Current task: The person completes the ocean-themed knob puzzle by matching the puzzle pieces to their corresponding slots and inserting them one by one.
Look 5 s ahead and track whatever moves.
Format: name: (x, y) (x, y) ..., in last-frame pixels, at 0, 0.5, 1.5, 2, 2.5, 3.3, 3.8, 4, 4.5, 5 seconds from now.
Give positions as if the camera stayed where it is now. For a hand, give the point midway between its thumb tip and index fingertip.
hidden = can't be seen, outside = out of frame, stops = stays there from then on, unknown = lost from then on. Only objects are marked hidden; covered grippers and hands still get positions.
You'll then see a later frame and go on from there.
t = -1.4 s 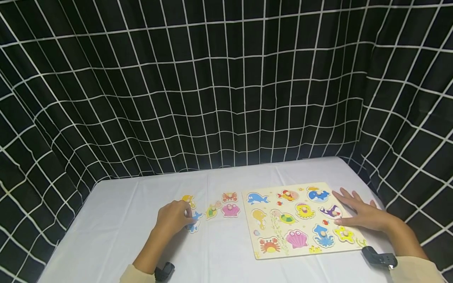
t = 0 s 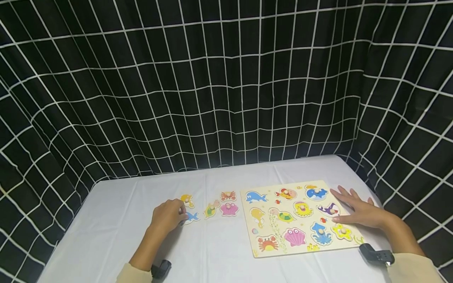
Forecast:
blue whale puzzle piece: (187, 217) (189, 214) (220, 197) (240, 194) (252, 194) (256, 197) stops
left hand: (201, 209) (201, 206) (228, 190) (247, 186) (258, 188) (262, 189) stops

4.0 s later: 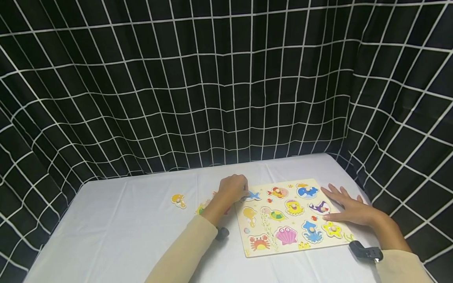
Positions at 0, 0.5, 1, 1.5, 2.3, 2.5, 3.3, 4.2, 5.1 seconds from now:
pink clam puzzle piece: (227, 211) (227, 211) (227, 211) (227, 211) (222, 209) (223, 209) (231, 209) (263, 217) (284, 230)
left hand: (255, 189) (254, 190) (255, 188) (243, 192) (231, 200) (231, 200) (238, 200) (266, 208) (285, 219)

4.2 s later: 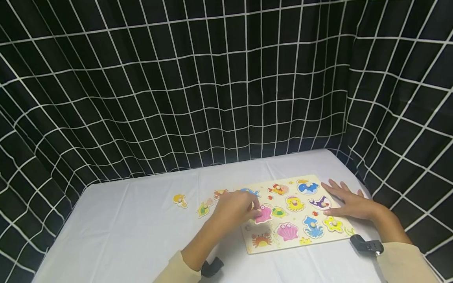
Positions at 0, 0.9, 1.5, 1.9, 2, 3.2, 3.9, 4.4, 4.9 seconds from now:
pink clam puzzle piece: (263, 214) (284, 226) (287, 229) stops
left hand: (266, 205) (286, 216) (287, 220) (290, 222) (290, 222) (260, 194) (208, 184) (194, 192) (193, 195)

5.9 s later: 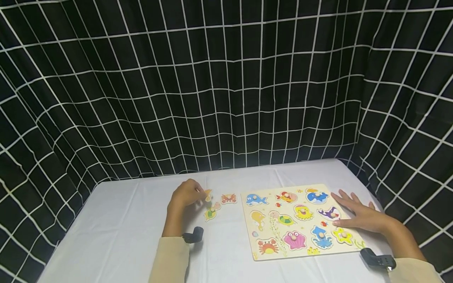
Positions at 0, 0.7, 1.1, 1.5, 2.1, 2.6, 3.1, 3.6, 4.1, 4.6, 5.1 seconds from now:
orange seahorse puzzle piece: (208, 196) (242, 199) (251, 206) (255, 213) (258, 219) stops
left hand: (216, 191) (247, 194) (256, 200) (259, 205) (262, 211) (264, 212) (263, 212) (264, 212) (266, 213) (266, 213) (263, 207)

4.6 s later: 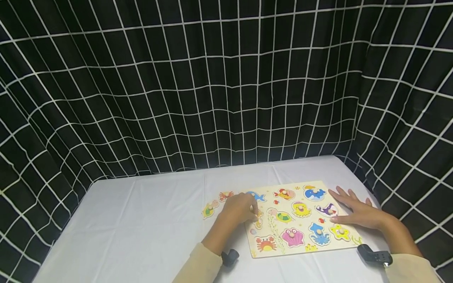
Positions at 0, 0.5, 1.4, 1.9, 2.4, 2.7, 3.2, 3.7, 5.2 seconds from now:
green turtle puzzle piece: (210, 210) (210, 210) (210, 210) (209, 210) (208, 209) (209, 209) (205, 210) (207, 208) (259, 208)
left hand: (263, 210) (261, 204) (223, 200) (221, 201) (222, 200) (223, 200) (219, 200) (220, 197) (263, 198)

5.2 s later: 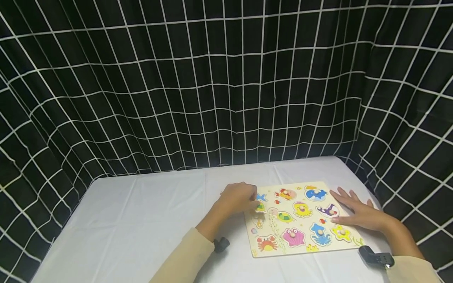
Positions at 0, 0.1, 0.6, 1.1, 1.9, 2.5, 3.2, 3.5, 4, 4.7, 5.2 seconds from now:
green turtle puzzle piece: (260, 208) (263, 209) (278, 213) (283, 216) stops
left hand: (263, 198) (265, 198) (278, 204) (283, 205) (289, 208) (288, 207) (288, 208) stops

